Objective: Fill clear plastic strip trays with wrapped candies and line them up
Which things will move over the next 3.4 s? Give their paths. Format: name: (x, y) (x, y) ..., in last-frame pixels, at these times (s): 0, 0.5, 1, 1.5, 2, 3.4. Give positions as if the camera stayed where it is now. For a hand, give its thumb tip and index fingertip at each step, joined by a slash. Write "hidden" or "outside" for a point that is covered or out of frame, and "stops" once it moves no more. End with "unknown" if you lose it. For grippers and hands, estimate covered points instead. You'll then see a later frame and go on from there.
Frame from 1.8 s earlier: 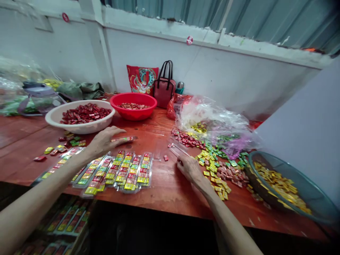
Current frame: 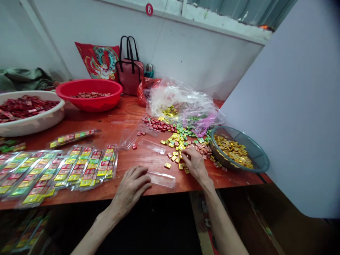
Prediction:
yellow wrapped candy: hidden hidden (172, 155) (161, 177) stops
right hand: (182, 155)/(179, 155) (170, 143)/(170, 145) (172, 153)/(174, 153) (163, 172)/(163, 175) (164, 176)/(163, 179) (177, 162)/(176, 160)

